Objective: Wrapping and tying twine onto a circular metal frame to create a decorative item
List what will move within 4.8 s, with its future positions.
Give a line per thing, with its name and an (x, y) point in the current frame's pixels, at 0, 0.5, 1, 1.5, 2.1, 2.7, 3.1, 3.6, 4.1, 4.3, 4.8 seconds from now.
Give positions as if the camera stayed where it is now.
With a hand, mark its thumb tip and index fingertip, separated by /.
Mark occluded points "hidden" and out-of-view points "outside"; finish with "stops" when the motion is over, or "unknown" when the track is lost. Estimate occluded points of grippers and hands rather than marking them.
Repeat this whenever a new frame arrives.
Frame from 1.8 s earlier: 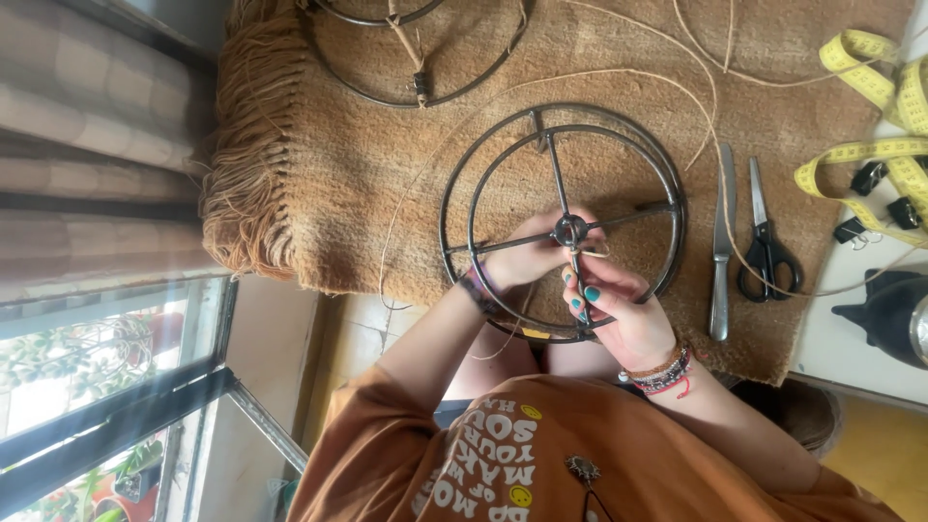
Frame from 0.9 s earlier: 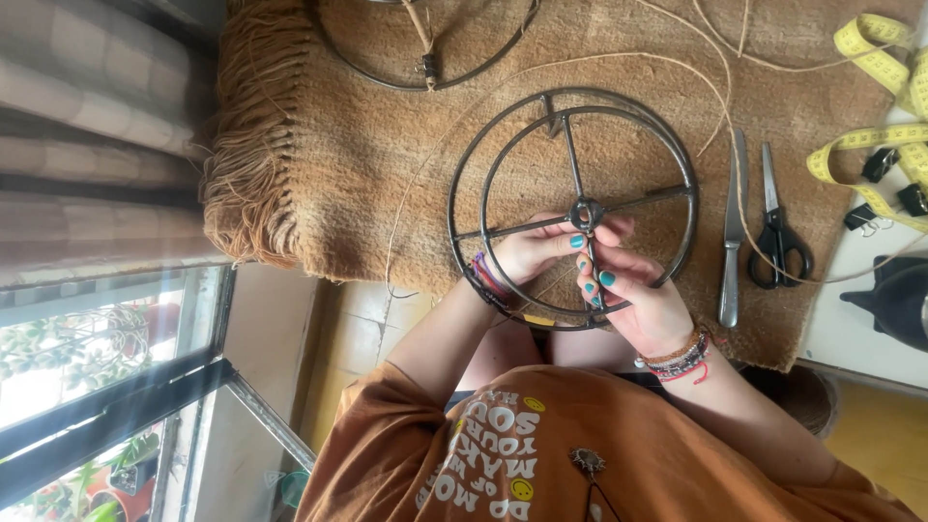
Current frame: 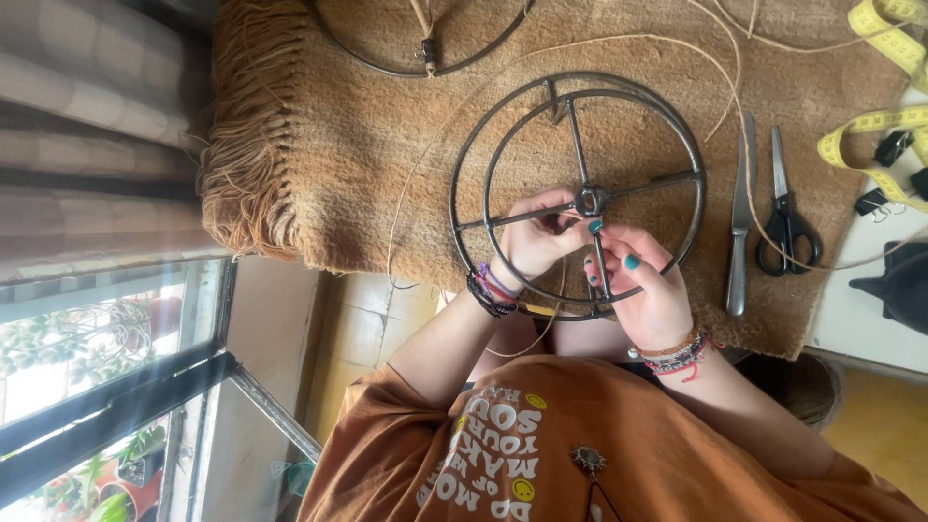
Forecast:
left hand: (600, 224)/(589, 220) (602, 219)/(594, 221) (588, 222)/(592, 217) (600, 219)/(599, 221) (596, 222)/(597, 222) (588, 224)/(579, 232) (561, 232)/(590, 226) (587, 212)/(580, 220) (626, 220)/(615, 215) (625, 219)/(616, 212) (626, 212)/(623, 203)
right hand: (622, 263)/(607, 230) (610, 273)/(602, 228) (612, 274)/(599, 227) (617, 266)/(594, 227) (616, 273)/(596, 232) (612, 277)/(595, 236) (610, 274)/(592, 228) (603, 271)/(585, 230) (605, 271)/(587, 233) (607, 270)/(589, 231) (606, 266)/(587, 225)

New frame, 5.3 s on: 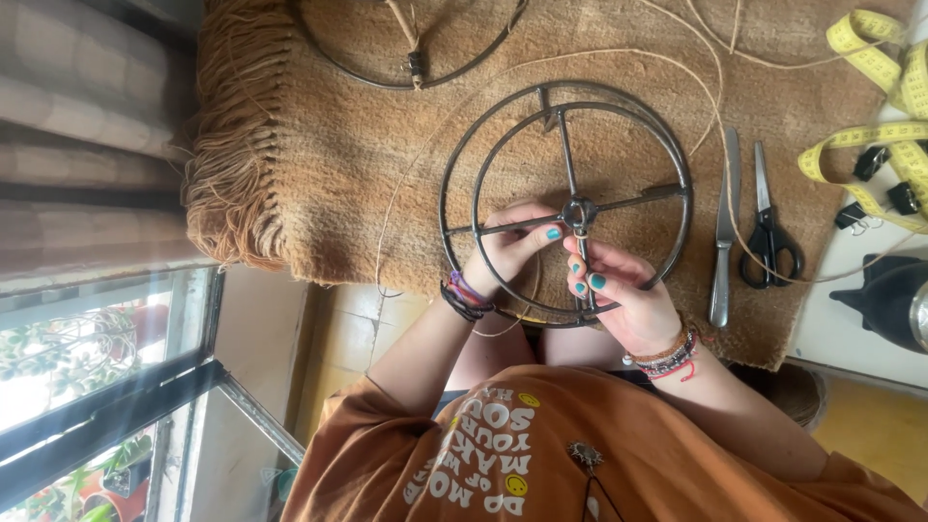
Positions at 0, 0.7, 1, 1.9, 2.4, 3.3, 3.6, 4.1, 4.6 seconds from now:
long tan twine strand: (574, 235) (572, 231) (568, 239) (591, 236) (583, 236) (553, 232) (579, 268) (593, 262) (602, 235)
left hand: (564, 232)/(568, 227) (567, 229)/(570, 240) (554, 235)/(562, 240) (614, 239)/(609, 220) (548, 248)/(573, 219) (522, 259)/(523, 278) (538, 278)/(528, 270) (559, 277)/(547, 274) (550, 275)/(540, 276)
right hand: (591, 283)/(572, 247) (592, 284)/(572, 246) (591, 285)/(570, 249) (592, 285)/(572, 251) (584, 288)/(565, 242) (581, 285)/(565, 249) (585, 284)/(567, 242) (633, 281)/(604, 252) (628, 202)/(616, 193)

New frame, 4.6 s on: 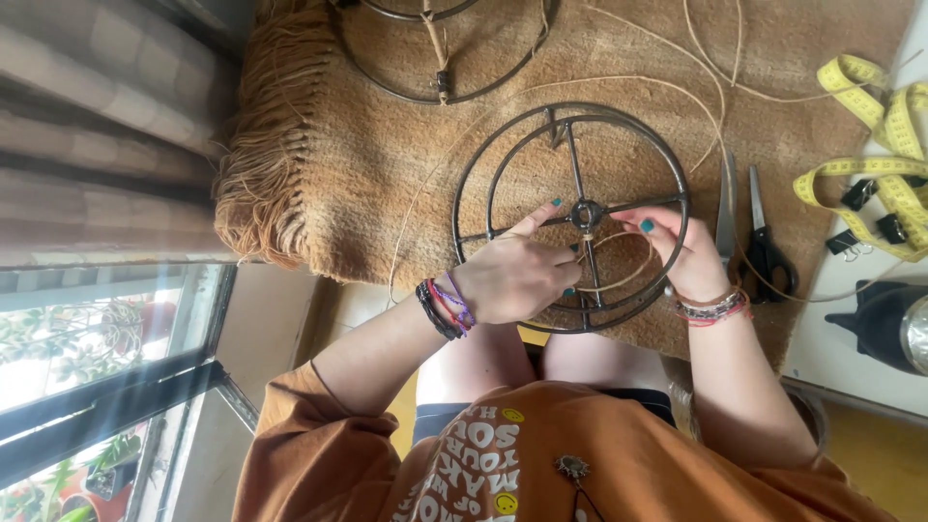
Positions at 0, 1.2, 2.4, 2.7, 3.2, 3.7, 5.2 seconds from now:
long tan twine strand: (615, 246) (568, 243) (572, 287) (573, 270) (586, 301) (576, 291) (590, 299)
left hand: (567, 279)/(556, 280) (498, 249)/(454, 253) (548, 279)/(551, 287) (541, 255)/(547, 272) (569, 292)/(547, 291) (574, 268)/(580, 259) (593, 296)/(569, 291)
right hand: (639, 220)/(628, 211) (596, 234)/(584, 236) (599, 263)/(582, 258) (609, 256)/(557, 253) (593, 282)/(568, 260) (578, 287)/(589, 273) (626, 278)/(620, 303)

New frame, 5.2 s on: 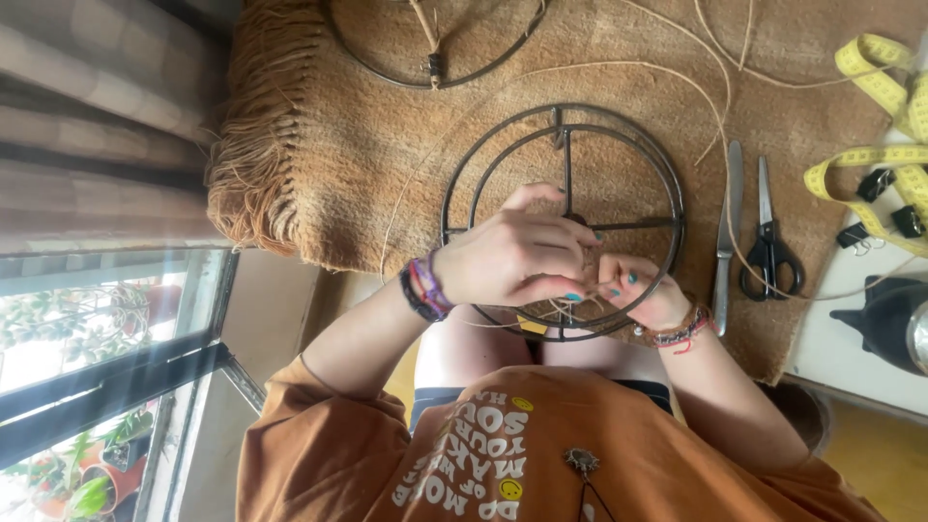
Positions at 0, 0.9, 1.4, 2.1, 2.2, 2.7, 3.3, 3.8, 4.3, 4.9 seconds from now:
long tan twine strand: (583, 296) (566, 285) (574, 279) (583, 267) (583, 269) (556, 291) (570, 288) (579, 277) (583, 280) (586, 283)
left hand: (582, 295)/(558, 288) (522, 289)/(500, 296) (548, 262)/(550, 253) (576, 297)/(579, 254) (578, 301)/(569, 267) (537, 287)/(518, 297) (553, 304)/(531, 293) (565, 306)/(549, 256) (591, 290)/(563, 282) (578, 287)/(551, 299)
right hand: (623, 274)/(617, 298) (579, 257)/(587, 273) (575, 251)/(593, 268) (630, 282)/(636, 284) (634, 279)/(642, 282) (592, 266)/(569, 263) (569, 282)/(565, 272) (609, 254)/(612, 279) (580, 277)/(620, 285) (613, 284)/(610, 280)

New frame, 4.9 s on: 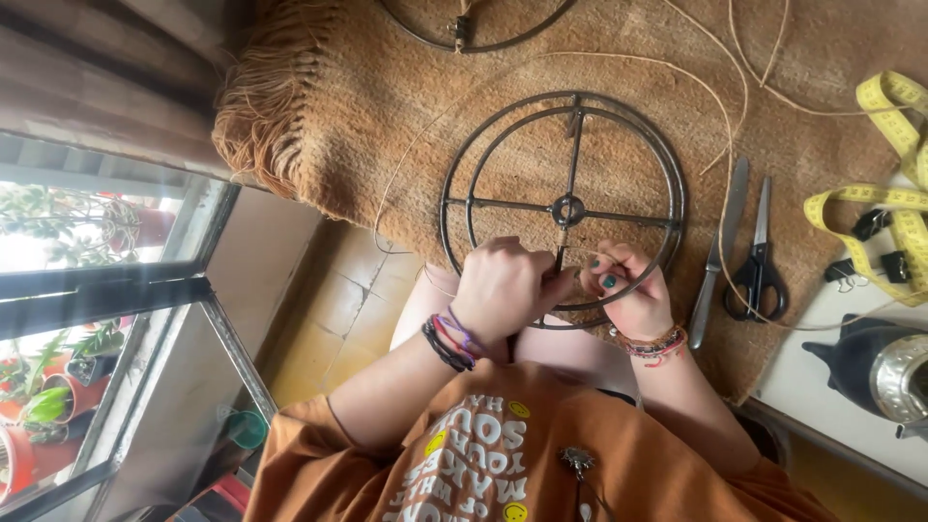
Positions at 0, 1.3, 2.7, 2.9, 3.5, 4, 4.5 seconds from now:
left hand: (565, 272)/(537, 281) (552, 279)/(521, 276) (584, 285)/(562, 266) (560, 300)/(526, 288) (549, 313)/(512, 275) (585, 249)/(590, 223) (576, 273)/(589, 253)
right hand: (601, 276)/(599, 273) (583, 253)/(574, 264) (651, 256)/(631, 282) (626, 260)/(604, 283) (598, 251)/(558, 247) (579, 258)/(582, 269) (644, 261)/(619, 279)

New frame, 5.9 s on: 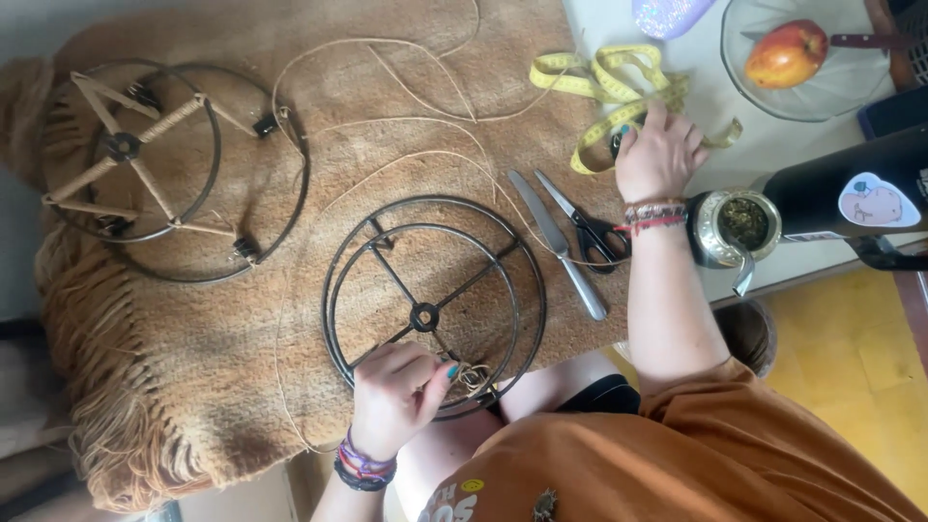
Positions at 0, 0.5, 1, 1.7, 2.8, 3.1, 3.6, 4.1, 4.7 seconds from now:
bare dark circular metal frame: (431, 309) (423, 309) (403, 330) (391, 326) (392, 355) stops
long tan twine strand: (467, 374) (462, 377) (456, 389) (444, 377) (471, 346) (459, 359) (471, 364) (456, 357) (407, 368)
black binder clip: hidden hidden (458, 343) (424, 350) (410, 396) stops
left hand: (454, 360)/(434, 380) (451, 356)/(432, 381) (452, 375)/(433, 391) (447, 373)/(431, 390) (432, 369)/(432, 364) (435, 387)/(438, 369) (452, 378)/(442, 382) (410, 451)/(393, 417) (395, 493)/(357, 448)
right hand: (632, 131)/(652, 103) (544, 237)/(532, 233) (520, 330)/(517, 319) (486, 320)/(476, 310) (498, 343)/(480, 327) (474, 348)/(464, 341) (515, 336)/(506, 339) (546, 317)/(546, 326) (493, 401)/(491, 402)

